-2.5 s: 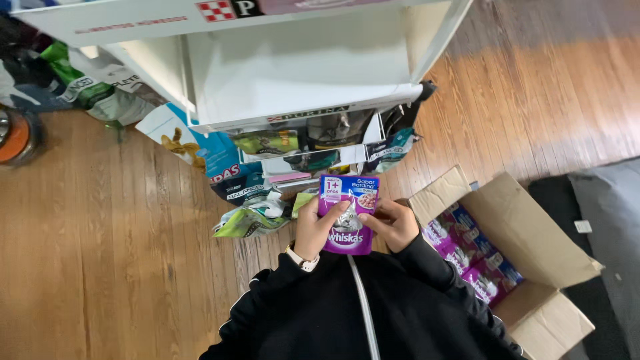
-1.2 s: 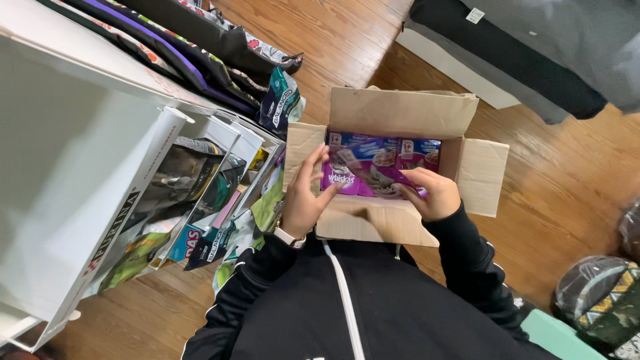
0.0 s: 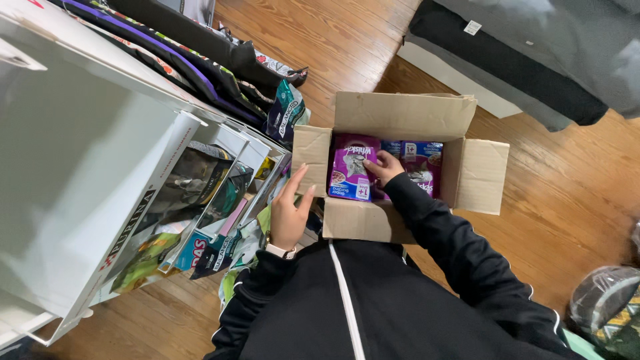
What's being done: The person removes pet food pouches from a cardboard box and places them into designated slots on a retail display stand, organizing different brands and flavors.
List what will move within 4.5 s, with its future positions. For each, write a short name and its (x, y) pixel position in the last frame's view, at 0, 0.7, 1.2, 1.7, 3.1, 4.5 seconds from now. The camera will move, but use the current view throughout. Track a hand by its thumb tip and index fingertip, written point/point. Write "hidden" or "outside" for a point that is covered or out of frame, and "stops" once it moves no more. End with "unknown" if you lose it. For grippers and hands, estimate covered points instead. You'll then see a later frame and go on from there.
purple Whiskas pouch: (353, 168) (340, 163) (341, 186) stops
left hand: (313, 186)/(307, 166) (304, 198)/(293, 177) (277, 210)/(265, 192) (117, 306)/(70, 305) outside outside
right hand: (364, 161)/(369, 156) (346, 183)/(353, 164) (333, 173)/(343, 163) (199, 243)/(206, 236) outside outside

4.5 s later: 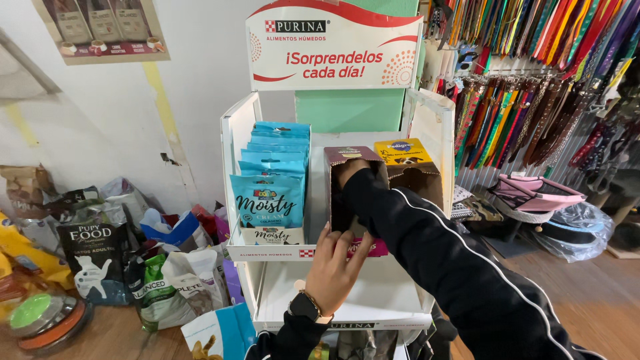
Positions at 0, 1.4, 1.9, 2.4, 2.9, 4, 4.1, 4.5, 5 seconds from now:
purple Whiskas pouch: hidden (365, 185) (427, 263) (417, 337) outside outside outside outside outside
left hand: (350, 248)/(370, 232) (370, 247)/(369, 224) (371, 230)/(366, 224) (365, 233)/(360, 226) outside outside outside outside outside
right hand: (339, 171)/(332, 153) (385, 153)/(383, 147) (444, 222)/(455, 213) (431, 304)/(436, 298) outside outside outside outside outside

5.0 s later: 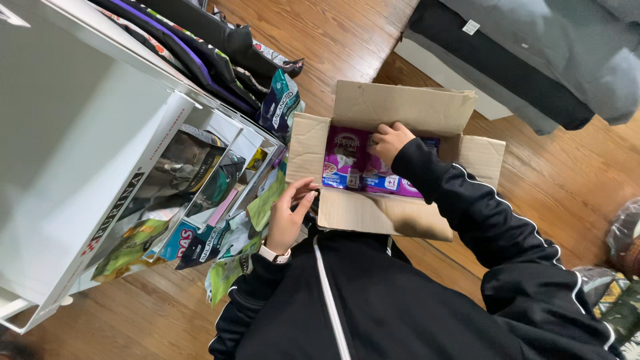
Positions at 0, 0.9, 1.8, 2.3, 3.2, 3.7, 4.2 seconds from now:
purple Whiskas pouch: (384, 170) (385, 166) (354, 185) stops
left hand: (311, 193)/(313, 177) (314, 192)/(315, 177) (267, 208)/(264, 194) (133, 301)/(120, 284) outside outside outside
right hand: (377, 149)/(376, 150) (395, 166)/(391, 145) (345, 164)/(339, 141) (202, 245)/(186, 238) outside unknown

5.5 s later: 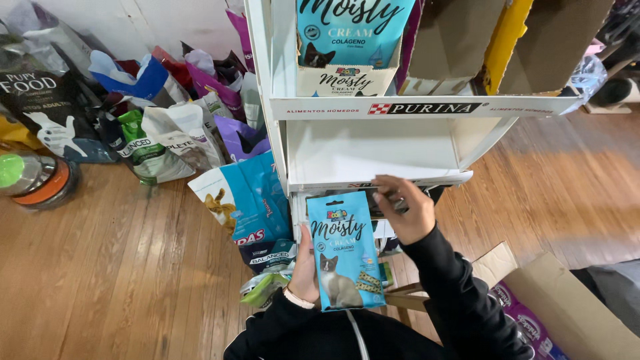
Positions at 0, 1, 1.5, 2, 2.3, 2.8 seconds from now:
blue Moisty Cream pouch: (345, 250) hidden hidden (343, 244) (347, 282) hidden
blue Moisty Cream pouch: (350, 30) outside outside (384, 154) (359, 222) (348, 257)
right hand: (378, 196)/(376, 181) outside outside (422, 113)/(425, 94) (382, 187)/(384, 181) (360, 226)/(364, 225)

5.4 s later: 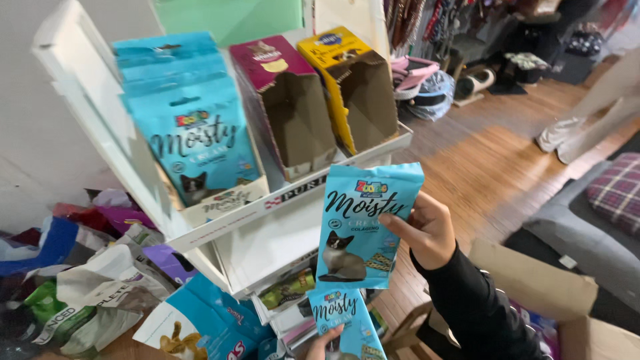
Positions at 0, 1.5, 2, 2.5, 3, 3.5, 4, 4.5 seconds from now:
blue Moisty Cream pouch: (348, 330) (437, 292) (466, 287) (485, 321) (480, 289) (470, 292) (469, 290) (478, 287)
blue Moisty Cream pouch: (346, 326) (425, 298) (452, 295) (480, 307) (528, 304) (519, 320) (521, 324) (528, 313)
blue Moisty Cream pouch: (366, 226) (466, 332) (487, 318) stops
left hand: (344, 321)/(344, 317) (409, 299)/(402, 294) (417, 278)/(423, 286) (449, 295)/(461, 299) (439, 287)/(452, 291) (430, 290)/(441, 293) (430, 289)/(441, 293) (435, 282)/(444, 285)
right hand: (381, 216)/(381, 198) (457, 312)/(456, 301) (474, 324)/(466, 312) (495, 343)/(489, 323) (553, 329)/(553, 313) (545, 328)/(543, 316) (511, 348)/(489, 315) (499, 346)/(492, 317)

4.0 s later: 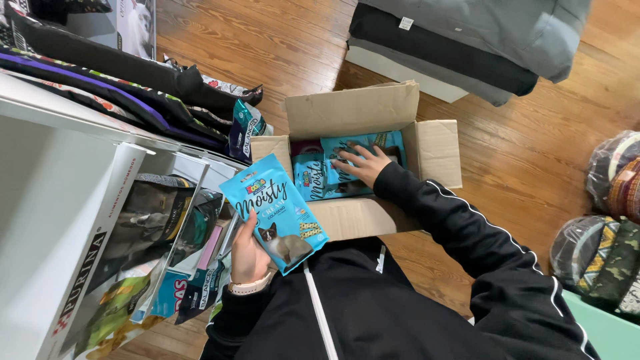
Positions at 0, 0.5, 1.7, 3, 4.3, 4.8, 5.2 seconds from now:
blue Moisty Cream pouch: (274, 214) (279, 209) (353, 172) (342, 208) hidden hidden hidden
left hand: (251, 209)/(269, 197) (249, 202)/(268, 187) (335, 184)/(337, 161) (247, 267)/(253, 250) unknown
right hand: (364, 173)/(334, 161) (351, 187)/(336, 165) (400, 161)/(391, 142) (258, 225)/(251, 224) unknown

